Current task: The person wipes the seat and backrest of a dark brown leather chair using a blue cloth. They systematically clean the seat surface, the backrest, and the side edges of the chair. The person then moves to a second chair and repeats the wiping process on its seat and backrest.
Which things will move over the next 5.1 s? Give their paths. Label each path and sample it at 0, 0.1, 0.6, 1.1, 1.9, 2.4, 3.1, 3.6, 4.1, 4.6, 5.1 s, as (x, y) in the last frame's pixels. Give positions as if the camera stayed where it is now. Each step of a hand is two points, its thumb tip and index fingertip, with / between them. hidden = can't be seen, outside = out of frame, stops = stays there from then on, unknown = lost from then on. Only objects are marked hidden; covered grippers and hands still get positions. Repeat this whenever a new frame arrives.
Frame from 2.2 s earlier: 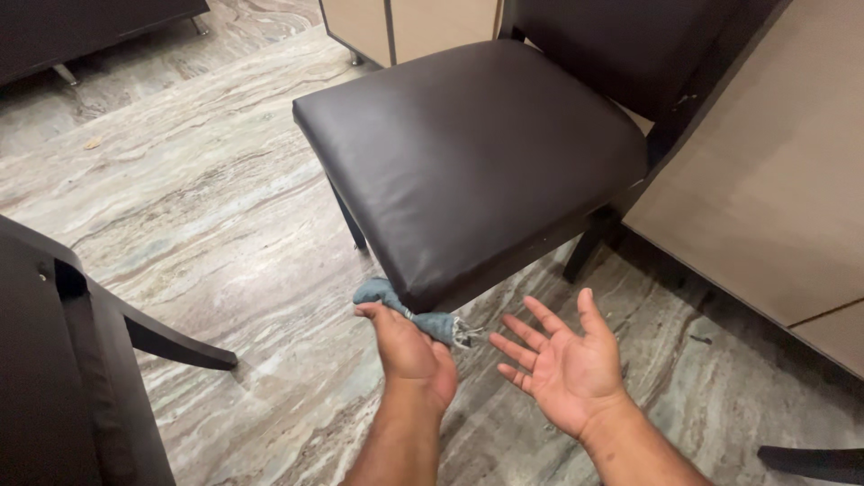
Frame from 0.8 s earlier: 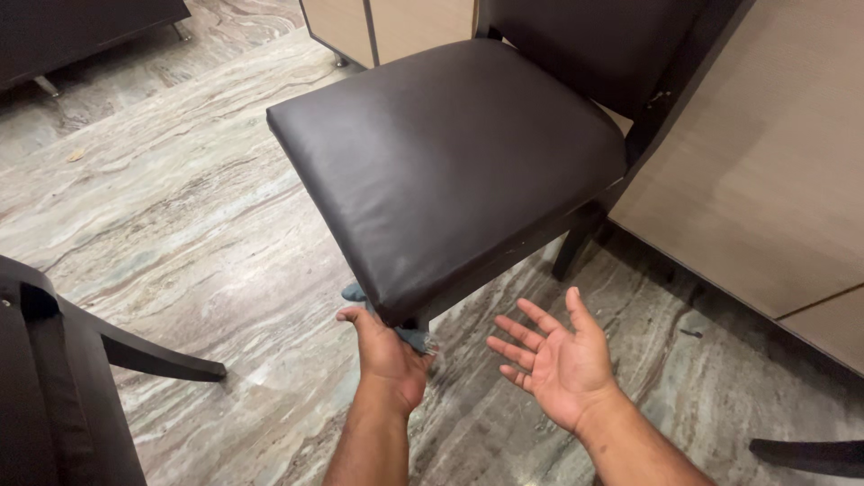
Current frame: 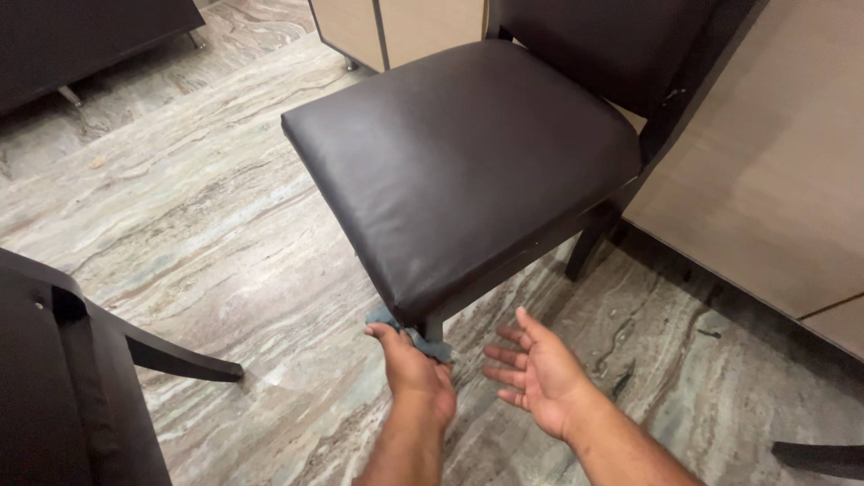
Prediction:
blue fringed cloth: (416, 337) (421, 340) (483, 286) (517, 261) (491, 265) (476, 267) (520, 245) (501, 249) (466, 286) (456, 301) (407, 277)
left hand: (365, 328)/(409, 313) (374, 331)/(415, 315) (446, 292)/(493, 296) (404, 274)/(411, 272) (446, 336)/(392, 261) (442, 337)/(391, 261) (440, 335)/(387, 262) (445, 332)/(386, 263) (464, 306)/(399, 230) (407, 269)/(411, 277) (443, 311)/(416, 258)
right hand: (524, 308)/(495, 329) (509, 314)/(488, 336) (484, 313)/(499, 280) (484, 338)/(457, 275) (482, 318)/(470, 261) (468, 325)/(439, 273) (505, 294)/(495, 235) (508, 305)/(479, 243) (495, 269)/(463, 273) (501, 265)/(479, 257) (450, 337)/(436, 279)

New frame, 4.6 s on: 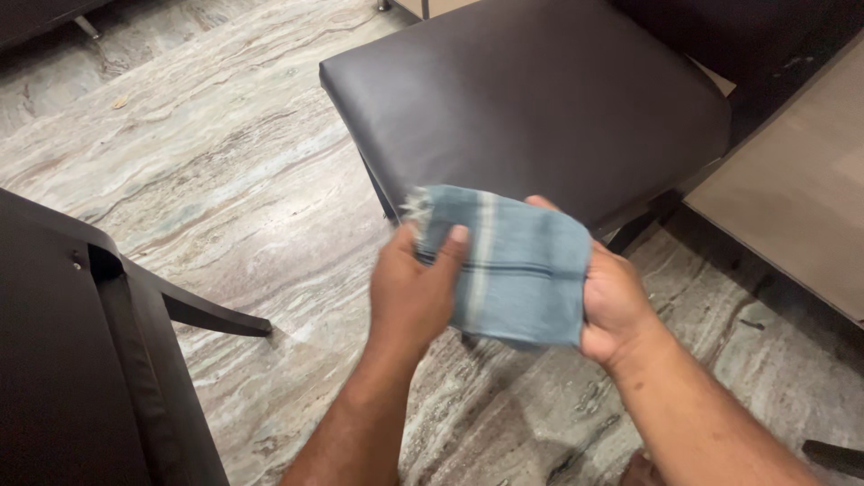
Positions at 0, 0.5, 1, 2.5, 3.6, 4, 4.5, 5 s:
blue fringed cloth: (505, 267) (450, 237) (432, 224) (445, 234) (502, 226) (545, 224) (533, 286) (543, 280)
left hand: (455, 228)/(455, 237) (489, 277)/(462, 216) (446, 242)/(413, 201) (473, 262)/(454, 216) (489, 278)/(464, 195) (494, 270)/(460, 194) (504, 284)/(466, 214) (503, 285)/(467, 214)
right hand: (561, 230)/(531, 220) (493, 306)/(481, 241) (523, 308)/(529, 218) (523, 315)/(531, 221) (494, 335)/(482, 251) (545, 274)/(558, 254) (515, 295)/(497, 292) (514, 291)/(499, 285)

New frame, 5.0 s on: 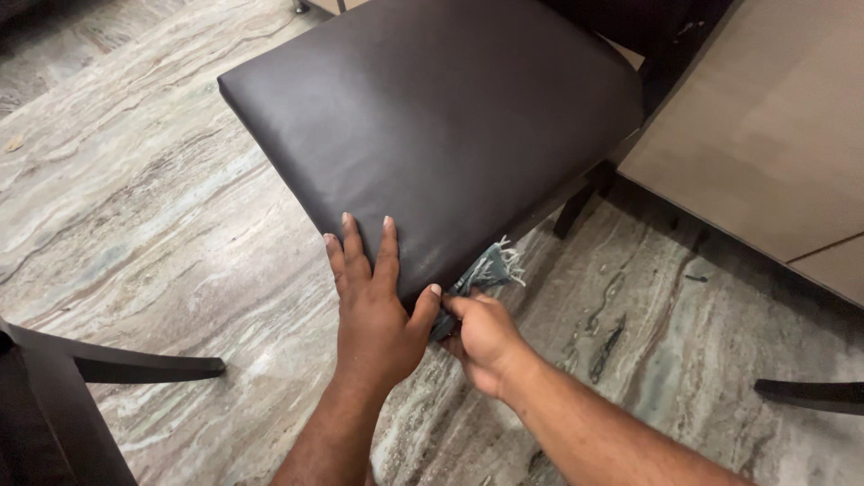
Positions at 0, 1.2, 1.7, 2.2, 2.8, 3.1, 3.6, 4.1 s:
blue fringed cloth: (482, 277) (469, 216) (532, 161) (502, 190) (629, 129) (631, 130) (637, 132) (650, 125)
left hand: (435, 292)/(387, 223) (423, 288)/(398, 235) (418, 281)/(378, 225) (440, 252)/(392, 194) (580, 127)/(545, 59) (605, 94)/(550, 41) (595, 88)/(553, 45) (595, 90)/(551, 47)
right hand: (454, 293)/(440, 288) (457, 273)/(475, 223) (516, 218)/(512, 169) (484, 256)/(469, 202) (601, 153)/(618, 151) (604, 165)/(627, 146) (617, 159)/(634, 136) (625, 145)/(645, 132)

